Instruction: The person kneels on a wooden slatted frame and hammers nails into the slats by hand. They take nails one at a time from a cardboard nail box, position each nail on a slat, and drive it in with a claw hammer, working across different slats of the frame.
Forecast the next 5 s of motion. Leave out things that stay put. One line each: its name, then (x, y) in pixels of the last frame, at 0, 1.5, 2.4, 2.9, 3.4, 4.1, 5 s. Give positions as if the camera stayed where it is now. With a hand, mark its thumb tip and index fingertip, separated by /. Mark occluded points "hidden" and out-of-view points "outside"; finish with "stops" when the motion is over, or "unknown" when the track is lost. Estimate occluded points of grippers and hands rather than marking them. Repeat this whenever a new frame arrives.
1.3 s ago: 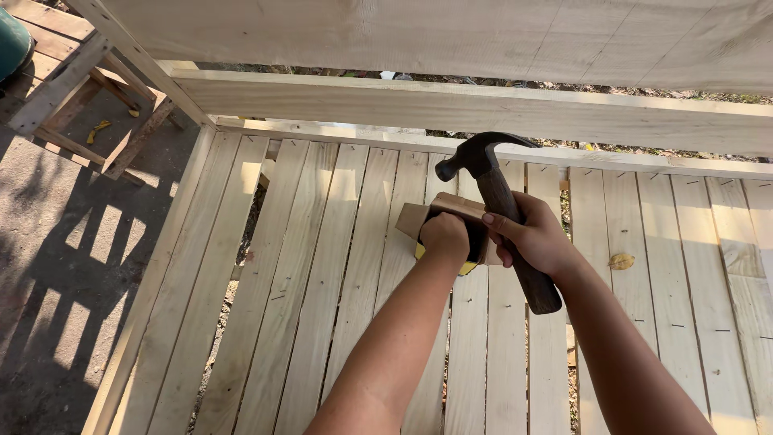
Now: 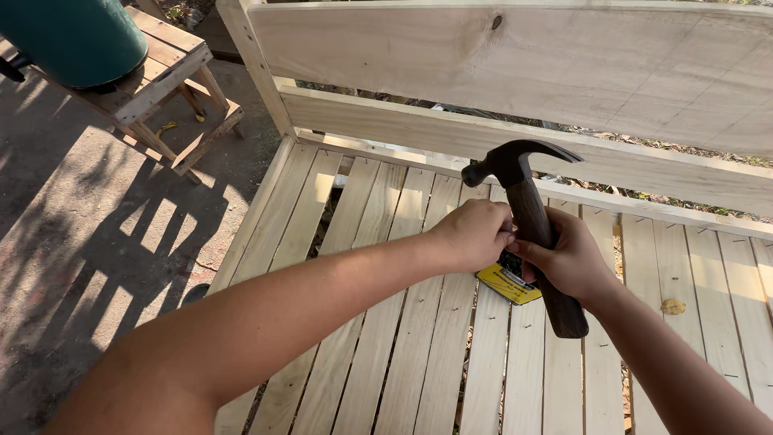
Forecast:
claw hammer with dark wooden handle: (530, 221) (375, 302) (329, 294) (320, 297) (337, 281) (560, 294) (562, 293)
yellow and black cardboard nail box: (512, 273) (535, 272) (535, 272) (535, 272) (535, 272) (525, 266) (520, 260)
left hand: (510, 237)/(506, 233) (295, 270)/(292, 269) (303, 273)/(299, 273) (292, 285)/(291, 254) (281, 260)/(287, 237) (536, 272)/(539, 272) (529, 273)/(528, 269)
right hand: (510, 246)/(515, 235) (355, 315)/(365, 306) (319, 303)/(334, 304) (311, 300)/(321, 298) (327, 280)/(338, 289) (537, 296)/(546, 298) (539, 291)/(544, 294)

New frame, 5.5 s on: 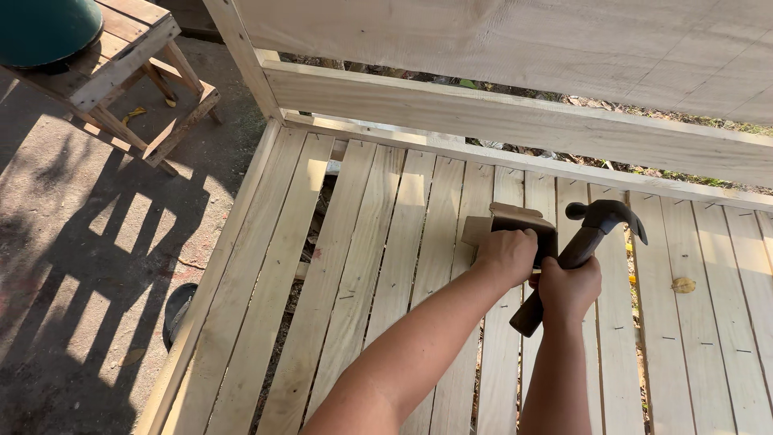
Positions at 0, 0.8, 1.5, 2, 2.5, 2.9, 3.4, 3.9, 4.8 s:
claw hammer with dark wooden handle: (575, 254) (508, 229) (351, 243) (327, 282) (326, 287) (327, 285) (303, 278) (276, 275) (329, 238)
yellow and black cardboard nail box: (510, 239) (448, 242) (441, 243) stops
left hand: (517, 256)/(517, 247) (438, 227)/(447, 222) (216, 230)/(215, 233) (263, 261)/(259, 257) (261, 261)/(259, 259) (263, 258)/(259, 257) (269, 262)/(268, 262) (268, 262)/(266, 265) (223, 299)/(208, 276)
right hand: (548, 261)/(561, 259) (481, 236)/(500, 233) (344, 263)/(354, 253) (324, 300)/(332, 295) (327, 307)/(332, 299) (326, 305)/(333, 296) (303, 287)/(316, 288) (280, 286)/(296, 283) (333, 251)/(346, 235)

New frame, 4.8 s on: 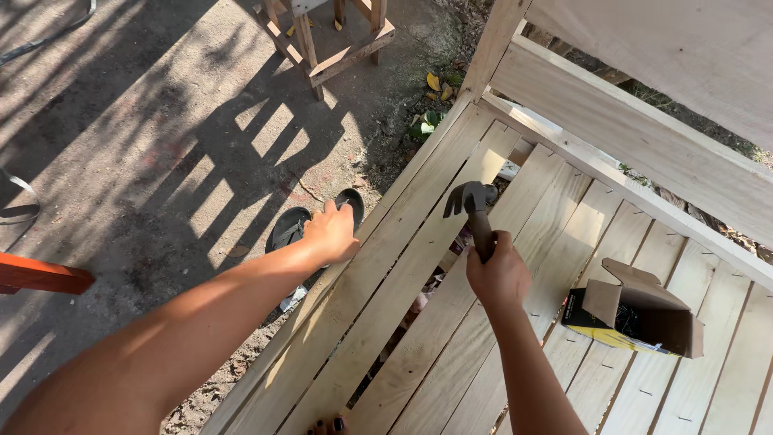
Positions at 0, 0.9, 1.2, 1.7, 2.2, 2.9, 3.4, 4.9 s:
claw hammer with dark wooden handle: (483, 238) (502, 235) (502, 235) (502, 235) (503, 234) (454, 252) (461, 240) (430, 251)
left hand: (349, 245)/(342, 217) (384, 276)/(344, 247) (385, 276)/(349, 246) (392, 265)/(353, 234) (388, 264)/(352, 232) (387, 264)/(352, 231) (390, 265)/(353, 233) (393, 265)/(354, 233)
right hand: (473, 249)/(491, 239) (399, 258)/(369, 209) (399, 259)/(369, 211) (401, 230)/(397, 185) (486, 258)/(507, 232) (446, 268)/(452, 273) (459, 264)/(459, 262) (420, 254)/(439, 263)

